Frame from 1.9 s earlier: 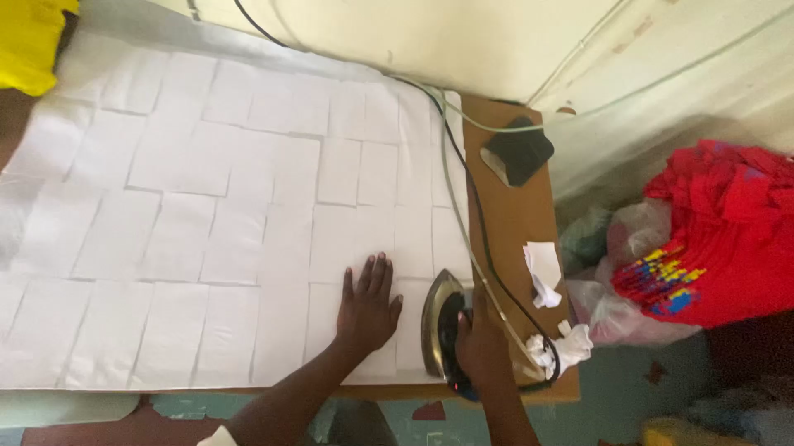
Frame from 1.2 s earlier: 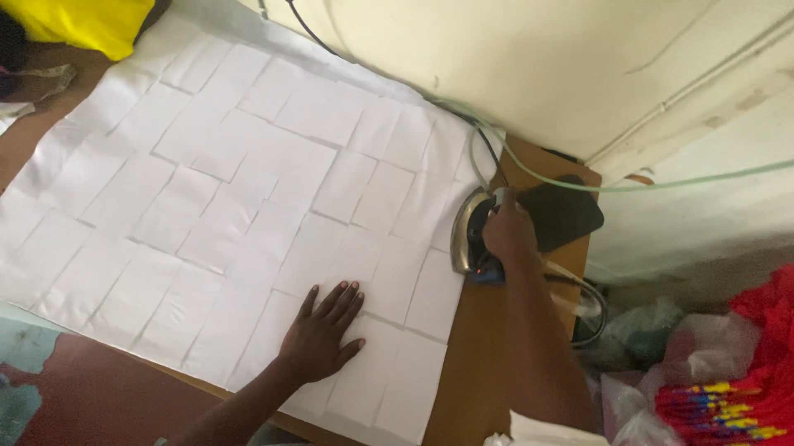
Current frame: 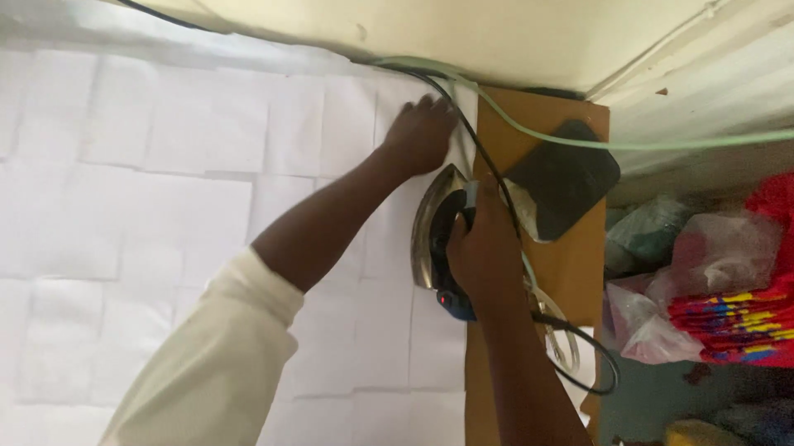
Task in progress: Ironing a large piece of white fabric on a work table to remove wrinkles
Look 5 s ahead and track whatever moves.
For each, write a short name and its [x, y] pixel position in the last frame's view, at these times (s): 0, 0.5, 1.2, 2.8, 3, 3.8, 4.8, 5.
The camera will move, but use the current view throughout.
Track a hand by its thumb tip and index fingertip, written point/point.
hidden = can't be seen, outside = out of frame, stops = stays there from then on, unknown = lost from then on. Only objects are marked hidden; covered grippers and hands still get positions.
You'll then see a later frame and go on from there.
black and blue steam iron with metal base: [444, 240] [455, 190] [418, 254] [391, 308] [375, 344] hidden [283, 358] outside
left hand: [444, 137]/[448, 127] [421, 82]/[440, 70] [413, 126]/[413, 92] [390, 119]/[388, 80] [370, 103]/[373, 72] outside/[42, 416] outside/[233, 430] outside
right hand: [461, 213]/[487, 171] [471, 161]/[494, 119] [437, 229]/[455, 187] [405, 297]/[429, 250] [389, 339]/[410, 293] unknown

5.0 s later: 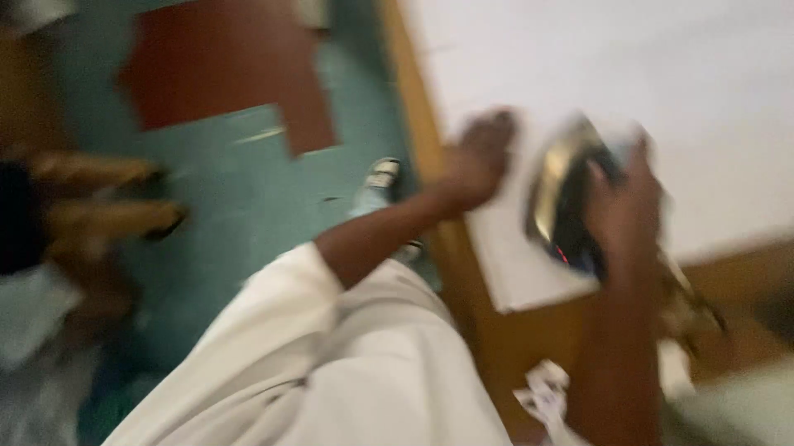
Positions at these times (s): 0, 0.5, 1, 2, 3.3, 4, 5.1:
black and blue steam iron with metal base: [569, 198] [526, 307] [561, 214] [521, 149] [519, 62] outside [717, 53]
left hand: [509, 160]/[515, 128] [525, 180]/[531, 157] [513, 168]/[522, 150] [489, 79]/[502, 50] [510, 12]/outside outside outside
right hand: [599, 169]/[641, 136] [546, 283]/[582, 251] [597, 181]/[632, 153] [546, 104]/[578, 77] [573, 11]/[592, 27] outside outside

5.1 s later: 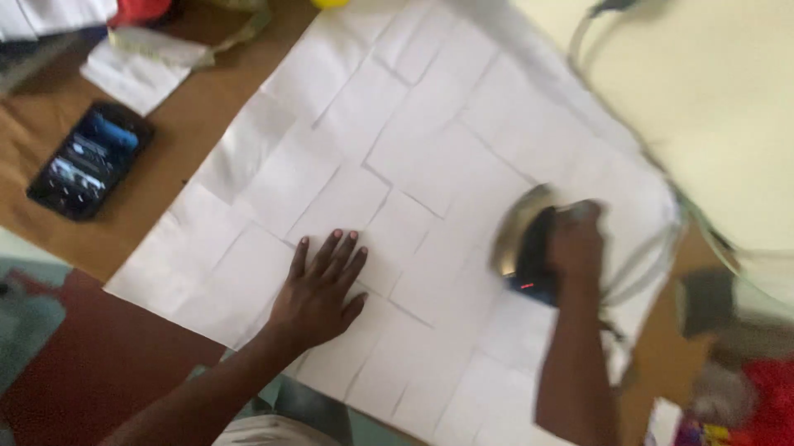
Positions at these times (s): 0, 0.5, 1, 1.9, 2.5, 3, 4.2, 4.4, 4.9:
black and blue steam iron with metal base: [530, 245] [584, 185] [370, 373] [435, 188] [470, 87] [246, 277] [302, 172] [287, 207] [429, 29]
left hand: [363, 299]/[365, 253] [377, 303]/[376, 250] [332, 296]/[338, 264] [216, 263]/[198, 211] [221, 250]/[207, 202] [214, 211]/[216, 170] [217, 206]/[213, 156] [211, 202]/[208, 154] [217, 180]/[214, 142]
right hand: [572, 219]/[585, 212] [603, 194]/[614, 170] [382, 331]/[402, 306] [465, 135]/[487, 123] [514, 29]/[528, 31] [260, 227]/[293, 212] [307, 105]/[340, 108] [307, 137]/[332, 136] outside

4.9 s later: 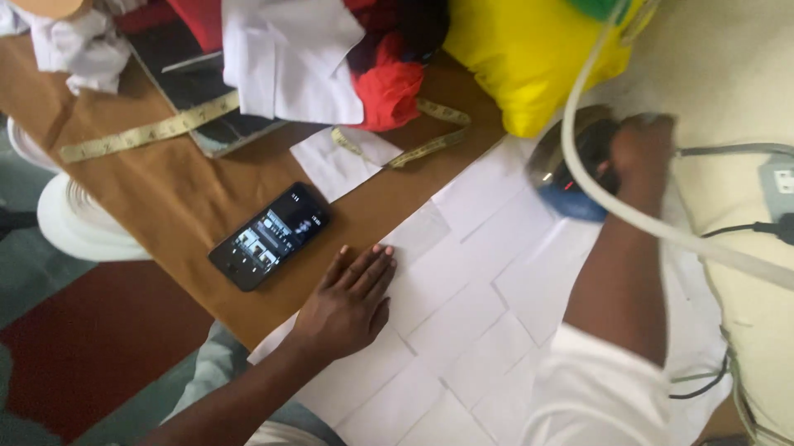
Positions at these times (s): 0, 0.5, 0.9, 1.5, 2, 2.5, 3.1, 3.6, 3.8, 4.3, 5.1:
black and blue steam iron with metal base: [574, 161] [485, 257] [416, 345] [513, 199] outside [493, 406] [513, 406] outside [507, 368] outside [416, 364]
left hand: [389, 298]/[396, 261] [376, 310]/[383, 272] [373, 310]/[382, 274] [380, 303]/[393, 267] [382, 323]/[389, 277] [418, 381]/[436, 335] [428, 393]/[444, 340] [415, 406]/[428, 358] [413, 405]/[427, 357] [383, 384]/[397, 362] [337, 377]/[352, 347]
right hand: [617, 146]/[630, 134] [525, 221]/[544, 215] [463, 307]/[475, 301] [558, 151]/[555, 159] outside [553, 397]/[558, 395] [556, 390]/[564, 379] outside/[498, 443] [562, 350]/[568, 350] outside/[441, 445] [464, 343]/[480, 334]

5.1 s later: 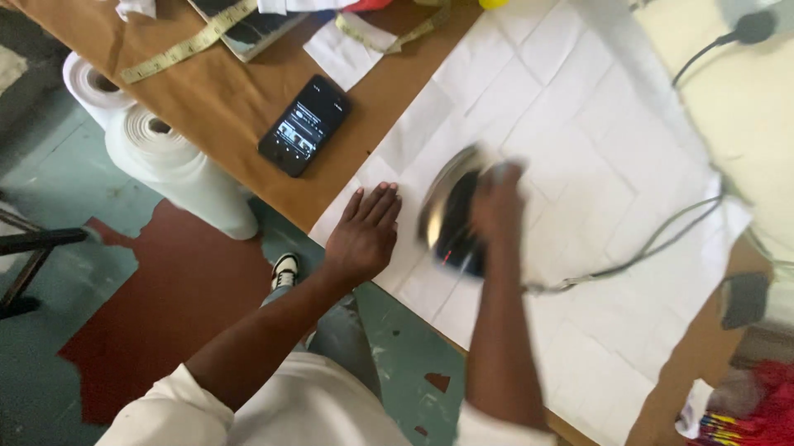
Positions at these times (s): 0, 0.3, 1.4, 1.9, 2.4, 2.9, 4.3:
black and blue steam iron with metal base: [457, 213] [389, 303] [388, 205] [334, 259] [379, 236] [512, 234] [505, 376]
left hand: [395, 225]/[401, 199] [365, 212]/[373, 185] [309, 227]/[312, 235] [307, 227]/[310, 234] [309, 232]/[313, 234] [309, 228]/[309, 236] [475, 274]/[475, 218]
right hand: [493, 178]/[505, 173] [411, 259]/[423, 254] [416, 149]/[433, 143] [353, 202]/[373, 194] [401, 191]/[417, 185] [564, 204]/[575, 208] [544, 350]/[552, 353]

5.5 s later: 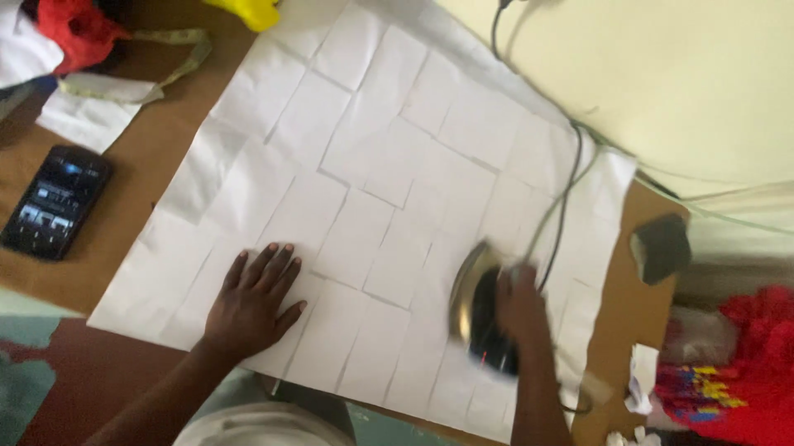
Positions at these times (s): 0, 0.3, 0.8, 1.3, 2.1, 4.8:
black and blue steam iron with metal base: [483, 310] [457, 375] [546, 222] [557, 197] [479, 130] hidden
left hand: [303, 302]/[299, 258] [312, 301]/[287, 250] [313, 288]/[292, 245] [314, 292]/[293, 248] [316, 291]/[298, 242] [56, 243]/[1, 197]
right hand: [508, 272]/[520, 268] [488, 363]/[502, 359] [572, 192]/[579, 191] [577, 173]/[581, 171] [497, 77]/[500, 74] unknown

